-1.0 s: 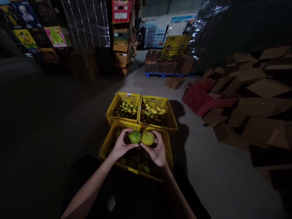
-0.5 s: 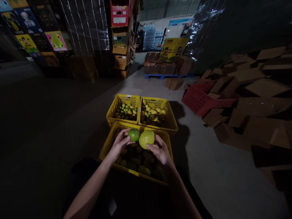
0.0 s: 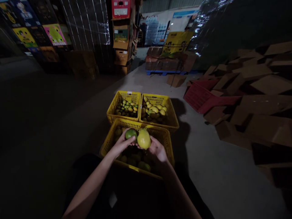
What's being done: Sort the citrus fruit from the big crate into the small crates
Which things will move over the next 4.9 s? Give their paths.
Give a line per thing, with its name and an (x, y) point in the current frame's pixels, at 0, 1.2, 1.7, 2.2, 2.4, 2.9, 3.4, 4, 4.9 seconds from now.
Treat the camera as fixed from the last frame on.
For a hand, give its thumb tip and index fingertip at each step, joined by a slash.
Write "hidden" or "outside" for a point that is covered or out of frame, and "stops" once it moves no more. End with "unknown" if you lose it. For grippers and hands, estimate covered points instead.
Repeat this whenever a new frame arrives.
small dark green citrus: (131, 134) (130, 134) (131, 135) (131, 135) (130, 132) (133, 132) (129, 136) (125, 109) hidden
yellow-green lemon: (144, 139) hidden (145, 141) (145, 140) (144, 137) (147, 134) (150, 139) (151, 147) (153, 123)
left hand: (135, 136)/(134, 131) (128, 129)/(131, 130) (126, 130)/(135, 133) (128, 128)/(133, 134) (133, 131)/(131, 128) (138, 138)/(132, 128) (128, 130)/(133, 132) (111, 122)/(115, 123) (119, 132)/(120, 132)

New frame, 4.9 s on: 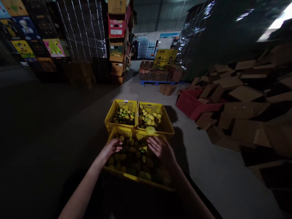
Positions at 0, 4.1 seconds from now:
left hand: (118, 140)/(120, 140) (144, 132)/(148, 135)
right hand: (159, 139)/(153, 138) (160, 142)/(162, 140)

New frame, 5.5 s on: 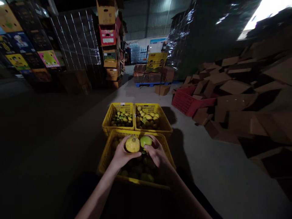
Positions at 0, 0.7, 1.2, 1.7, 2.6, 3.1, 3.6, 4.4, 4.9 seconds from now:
large blemished yellow lemon: (133, 144) (130, 146) (128, 151) (124, 159) (135, 149) (134, 150) (136, 148) (141, 147) (144, 147)
small light green citrus: (146, 142) (145, 143) (144, 144) (127, 145) (121, 148) (121, 148) (123, 143) (130, 145) (129, 142)
left hand: (141, 153)/(133, 136) (131, 142)/(132, 139) (125, 141)/(129, 141) (125, 143)/(125, 144) (116, 132)/(127, 133) (118, 134)/(124, 132) (120, 138)/(124, 134) (127, 139)/(131, 139) (125, 137)/(130, 139)
right hand: (145, 146)/(146, 137) (146, 140)/(143, 143) (143, 142)/(142, 135) (121, 167)/(125, 146) (128, 156)/(135, 140) (128, 156)/(134, 141) (135, 143)/(136, 139) (142, 139)/(138, 143) (147, 138)/(142, 139)

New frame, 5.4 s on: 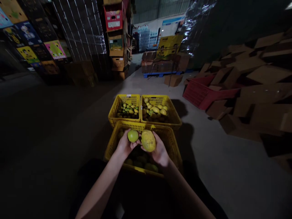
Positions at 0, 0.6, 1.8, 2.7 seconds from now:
large blemished yellow lemon: (148, 141) (146, 137) (149, 130) (145, 132)
small light green citrus: (133, 136) (132, 130) (136, 127) (131, 126)
left hand: (131, 128)/(138, 131) (127, 126)/(136, 131) (136, 133)/(133, 122) (135, 129)/(136, 126)
right hand: (151, 132)/(145, 132) (148, 130)/(144, 131) (146, 139)/(153, 125) (151, 133)/(148, 129)

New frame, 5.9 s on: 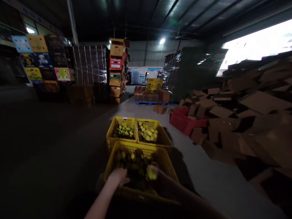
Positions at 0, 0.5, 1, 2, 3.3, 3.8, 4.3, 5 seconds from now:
round yellow lemon with green end: hidden hidden hidden hidden (145, 174) (143, 173) (142, 171) (152, 166)
left hand: (129, 181)/(126, 176) (130, 180)/(127, 175) (134, 188)/(131, 184) (138, 184)/(134, 180) unknown

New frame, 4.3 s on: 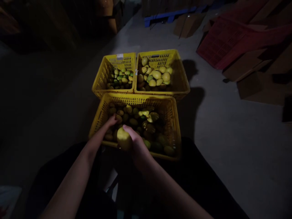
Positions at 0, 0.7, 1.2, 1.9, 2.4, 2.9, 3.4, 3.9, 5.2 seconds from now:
round yellow lemon with green end: (124, 138) (138, 134) (129, 140) (132, 131) (109, 122) (98, 122) (92, 142) (95, 135) (107, 126)
large bright yellow lemon: hidden (108, 135) (107, 142) (107, 136) (105, 142) (119, 133) (114, 147) (115, 137) (122, 133)
left hand: (122, 120)/(120, 116) (104, 120)/(114, 119) (99, 124)/(116, 124) (103, 122)/(108, 121) (101, 121)/(106, 116) (89, 112)/(94, 110) (84, 120)/(94, 121) (86, 119)/(97, 116) (101, 121)/(106, 118)
right hand: (124, 125)/(122, 128) (141, 118)/(139, 123) (137, 124)/(127, 125) (142, 121)/(132, 109) (96, 155)/(98, 131) (107, 142)/(121, 118) (100, 155)/(109, 133) (108, 135)/(117, 121) (117, 128)/(123, 125)

